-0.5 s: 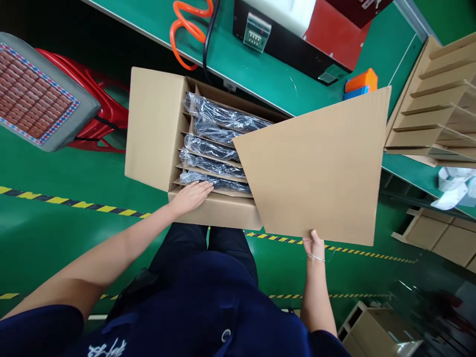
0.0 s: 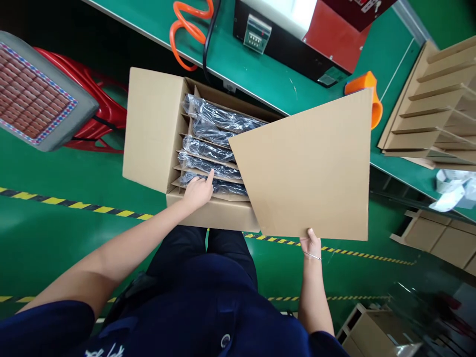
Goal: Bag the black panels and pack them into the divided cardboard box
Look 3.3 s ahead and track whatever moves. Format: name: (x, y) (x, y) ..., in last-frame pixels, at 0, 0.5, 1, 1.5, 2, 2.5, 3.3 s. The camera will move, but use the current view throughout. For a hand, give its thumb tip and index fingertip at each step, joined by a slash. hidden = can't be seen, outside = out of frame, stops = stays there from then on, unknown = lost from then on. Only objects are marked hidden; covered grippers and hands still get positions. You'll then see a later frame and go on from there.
flat cardboard sheet: (309, 171) (308, 174) (308, 181) (306, 187) (308, 191) (268, 186) (270, 191)
left hand: (210, 185)/(211, 171) (212, 175)/(214, 177) (213, 157)/(219, 144) (220, 142)/(219, 146) (218, 141)/(220, 143) (147, 183)/(129, 170) (180, 201)/(180, 188)
right hand: (308, 227)/(310, 223) (309, 228)/(310, 223) (311, 230)/(312, 224) (313, 233)/(313, 228) (314, 235)/(313, 229) (304, 216)/(303, 210) (303, 202)/(306, 203)

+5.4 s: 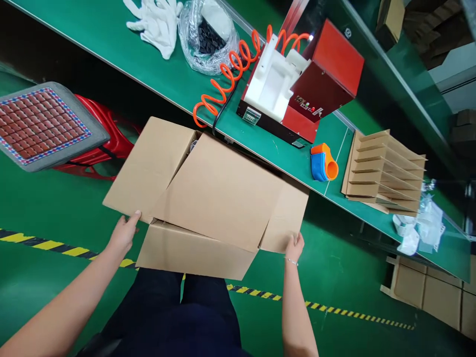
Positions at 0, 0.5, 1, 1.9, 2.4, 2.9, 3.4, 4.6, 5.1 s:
divided cardboard box: (214, 201) (215, 203) (191, 235) (203, 241) (199, 228) (200, 224) (207, 211) (190, 234) (195, 231)
left hand: (141, 209)/(141, 209) (135, 209)/(145, 205) (104, 259)/(109, 259) (153, 269)/(174, 255) (111, 288)/(125, 264) (112, 285)/(124, 260) (150, 241)/(142, 230) (145, 246)/(135, 231) unknown
right hand: (289, 234)/(294, 231) (292, 258)/(293, 259) (264, 287)/(276, 272) (271, 295)/(262, 286) (190, 244)/(193, 226) (194, 241)/(188, 225) (269, 182)/(267, 180) (269, 221)/(263, 217) (283, 202)/(287, 189)

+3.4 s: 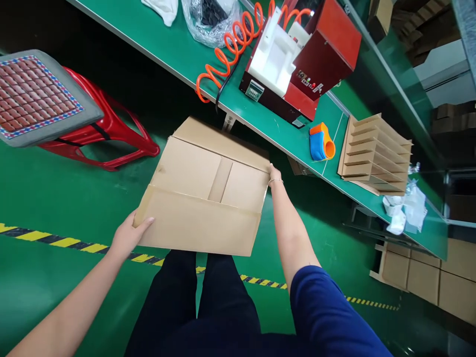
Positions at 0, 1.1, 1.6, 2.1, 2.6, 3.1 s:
divided cardboard box: (208, 190) (193, 211) (198, 209) (203, 206) (200, 202) (188, 208)
orange and blue tape dispenser: (321, 143) (321, 143) (321, 143) (313, 156) (221, 184) (224, 182)
right hand: (270, 160)/(267, 160) (271, 196)/(264, 194) (283, 179)/(288, 168) (319, 162)/(308, 164) (218, 200)/(228, 181) (220, 196)/(231, 180)

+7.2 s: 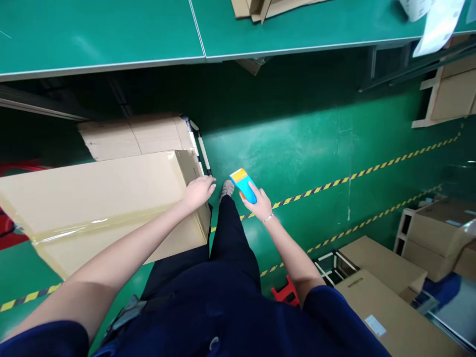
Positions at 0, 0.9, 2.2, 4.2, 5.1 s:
orange and blue tape dispenser: (244, 186) (209, 218) (209, 248) (29, 272) (94, 281)
left hand: (219, 186)/(219, 186) (185, 144)/(182, 146) (195, 259)/(202, 259) unknown
right hand: (243, 201)/(247, 184) (198, 238)/(209, 217) (203, 263)/(213, 245) outside/(17, 278) (68, 294)/(94, 274)

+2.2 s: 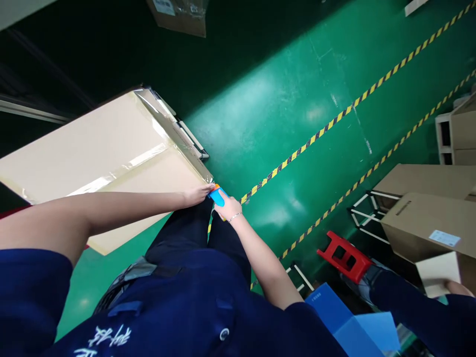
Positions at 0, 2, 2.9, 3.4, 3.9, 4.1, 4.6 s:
orange and blue tape dispenser: (218, 196) (49, 241) (124, 252) (103, 138) outside outside outside
right hand: (214, 205)/(219, 190) (25, 270)/(44, 237) (106, 260)/(124, 244) (83, 147)/(90, 124) outside outside (187, 123)/(185, 127)

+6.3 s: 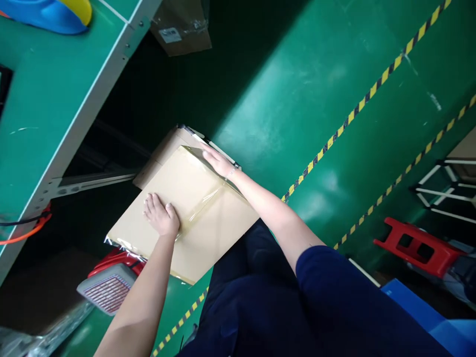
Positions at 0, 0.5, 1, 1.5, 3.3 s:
left hand: (171, 205)/(156, 194) (170, 202)/(161, 191) (149, 242)/(139, 239) (184, 284)/(183, 284) (198, 265)/(198, 264)
right hand: (203, 152)/(200, 149) (192, 184)/(188, 177) (189, 213)/(182, 202) (113, 240)/(111, 224) (178, 273)/(179, 268)

